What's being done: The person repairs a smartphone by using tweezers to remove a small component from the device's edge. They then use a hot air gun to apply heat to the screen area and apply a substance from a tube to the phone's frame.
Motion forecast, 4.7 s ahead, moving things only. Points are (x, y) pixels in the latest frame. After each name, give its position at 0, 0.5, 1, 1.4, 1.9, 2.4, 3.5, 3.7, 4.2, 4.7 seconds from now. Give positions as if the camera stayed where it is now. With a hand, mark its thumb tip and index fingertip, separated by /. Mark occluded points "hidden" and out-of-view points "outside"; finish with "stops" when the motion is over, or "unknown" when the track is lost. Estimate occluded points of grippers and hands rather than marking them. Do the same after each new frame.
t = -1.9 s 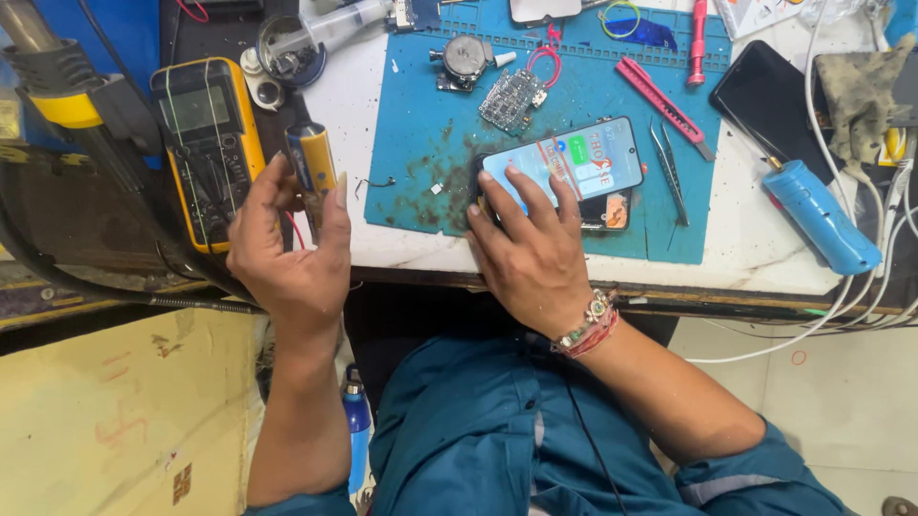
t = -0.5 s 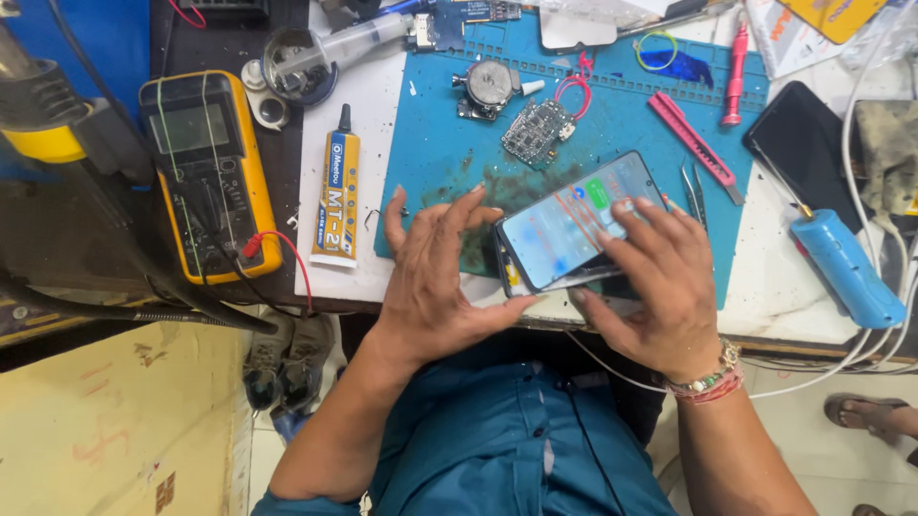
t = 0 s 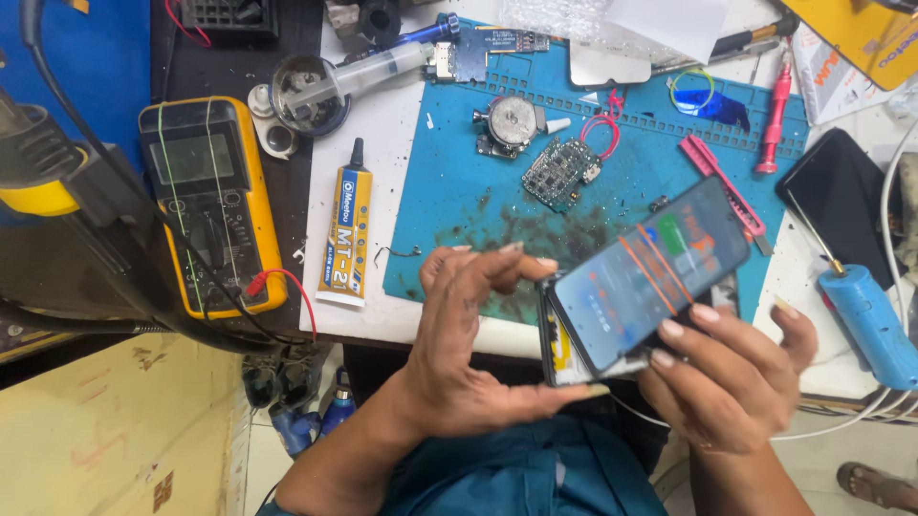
yellow and blue glue tube: (347, 229) (347, 229) (347, 229) (347, 229) (343, 213) (545, 377) (791, 316) (766, 314) (744, 312) (746, 311)
opened smartphone with loose lit screen: (641, 282) (629, 263) (619, 247) (614, 240) stops
left hand: (580, 394)/(513, 246) (607, 468)/(553, 308) (568, 339)/(517, 238) (509, 313)/(457, 249) (362, 261)/(317, 234) (560, 433)/(562, 365) (509, 352)/(478, 339) (575, 346)/(516, 316) (576, 340)/(521, 307) (575, 338)/(523, 308)
right hand: (646, 351)/(664, 358) (683, 408)/(698, 407) (635, 310)/(636, 310) (633, 356)/(649, 355) (636, 409)/(655, 409) (581, 426)/(551, 409) (794, 353)/(822, 333) (772, 329)/(795, 319) (748, 327)/(775, 319) (748, 324)/(776, 318)

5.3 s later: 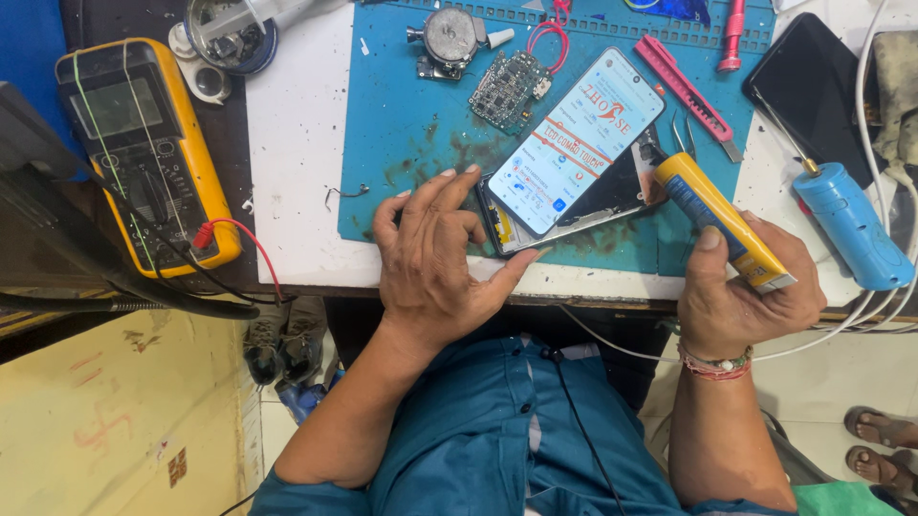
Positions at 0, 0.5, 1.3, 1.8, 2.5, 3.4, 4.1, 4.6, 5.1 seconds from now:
yellow and blue glue tube: (719, 221) (718, 222) (712, 224) (715, 233) (719, 231) (726, 239) (557, 314) (557, 319) (561, 331)
left hand: (530, 255)/(476, 234) (529, 254)/(474, 235) (530, 254)/(475, 235) (530, 254)/(475, 237) (529, 253)/(474, 236) (531, 257)/(475, 244) (401, 271)/(437, 262) (408, 276)/(440, 268) (415, 276)/(444, 262)
right hand: (719, 226)/(750, 217) (716, 230)/(747, 221) (710, 232)/(737, 225) (714, 238)/(742, 229) (717, 238)/(748, 227) (715, 263)/(756, 246) (590, 331)/(580, 290) (590, 331)/(577, 293) (577, 351)/(587, 315)

